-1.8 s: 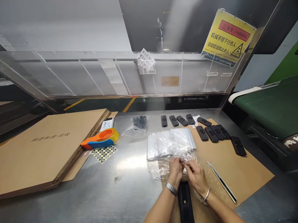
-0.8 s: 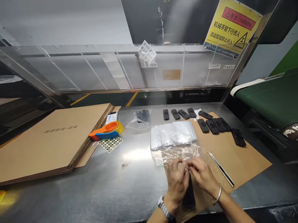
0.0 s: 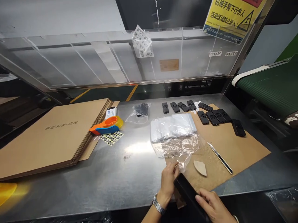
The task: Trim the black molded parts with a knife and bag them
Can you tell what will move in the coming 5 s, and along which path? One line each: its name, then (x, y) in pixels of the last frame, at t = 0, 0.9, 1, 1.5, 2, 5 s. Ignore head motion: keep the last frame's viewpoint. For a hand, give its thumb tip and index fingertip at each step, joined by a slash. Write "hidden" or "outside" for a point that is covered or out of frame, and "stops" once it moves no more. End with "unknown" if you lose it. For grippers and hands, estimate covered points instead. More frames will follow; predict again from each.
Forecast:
black molded shell: (190, 195) (193, 182) (191, 180) (184, 174) (179, 175) hidden
clear plastic bag: (182, 161) (178, 167) (177, 173) (183, 171) (180, 171) hidden
left hand: (177, 167)/(180, 164) (180, 182)/(186, 175) (185, 186)/(190, 179) (184, 191)/(189, 184) (181, 194)/(187, 186) unknown
right hand: (197, 195)/(202, 205) (197, 188)/(195, 176) (195, 191)/(193, 177) (193, 178)/(191, 170) (191, 177)/(189, 171) outside

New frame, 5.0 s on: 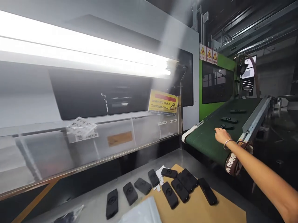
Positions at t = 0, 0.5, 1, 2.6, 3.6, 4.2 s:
black molded shell: (227, 128) (216, 132) outside hidden hidden hidden
right hand: (215, 130)/(214, 132) (213, 127)/(216, 130) outside unknown

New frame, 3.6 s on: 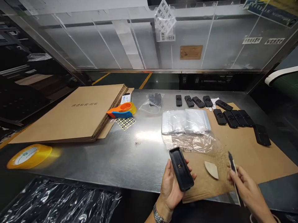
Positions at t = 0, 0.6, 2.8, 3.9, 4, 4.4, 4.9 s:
black molded shell: (181, 168) (175, 169) (164, 172) (169, 173) (170, 173) (170, 173) (173, 173)
slim utility knife: (236, 178) hidden hidden (197, 194) stops
left hand: (173, 160)/(185, 161) (165, 160)/(181, 161) (152, 173)/(150, 160) (158, 167)/(162, 155) (158, 167)/(162, 155) (160, 165)/(167, 156) (163, 163)/(169, 156)

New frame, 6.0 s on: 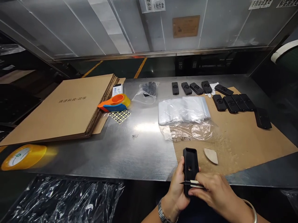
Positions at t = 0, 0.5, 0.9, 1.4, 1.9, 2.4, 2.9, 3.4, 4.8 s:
black molded shell: (190, 170) (198, 185) (198, 188) (188, 173) (196, 184) (197, 184) (196, 181) (193, 168) (193, 154)
slim utility knife: (195, 183) (204, 166) (211, 162) (206, 180) (216, 158) (213, 160) (215, 167) (224, 144) (255, 153)
left hand: (184, 157)/(197, 167) (190, 164)/(205, 179) (191, 167)/(209, 189) (180, 160)/(194, 168) (188, 165)/(206, 181) (189, 167)/(201, 173) (187, 164)/(201, 170) (192, 157)/(196, 158) (190, 114)/(193, 118)
right hand: (190, 190)/(198, 191) (197, 171)/(194, 157) (201, 159)/(210, 170) (197, 191)/(201, 190) (204, 156)/(203, 159) (200, 162)/(203, 169) (201, 171)/(200, 168) (219, 146)/(219, 148) (197, 117)/(196, 121)

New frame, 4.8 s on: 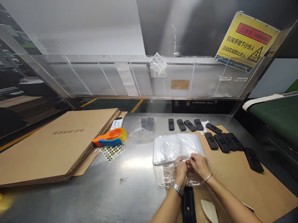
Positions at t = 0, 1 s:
clear plastic bag: (183, 172) (190, 175)
left hand: (185, 154)/(188, 158) (187, 179)/(186, 184)
right hand: (191, 158)/(190, 162) (195, 182)/(200, 186)

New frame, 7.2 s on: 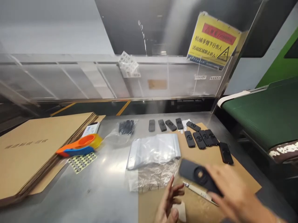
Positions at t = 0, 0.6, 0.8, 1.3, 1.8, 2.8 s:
beige wedge-shaped pad: (180, 211) (167, 221) outside outside outside outside
black molded shell: (200, 177) outside outside outside outside outside
left hand: (172, 212)/(177, 183) outside outside outside outside outside
right hand: (209, 191)/(204, 167) outside/(162, 212) outside outside outside outside

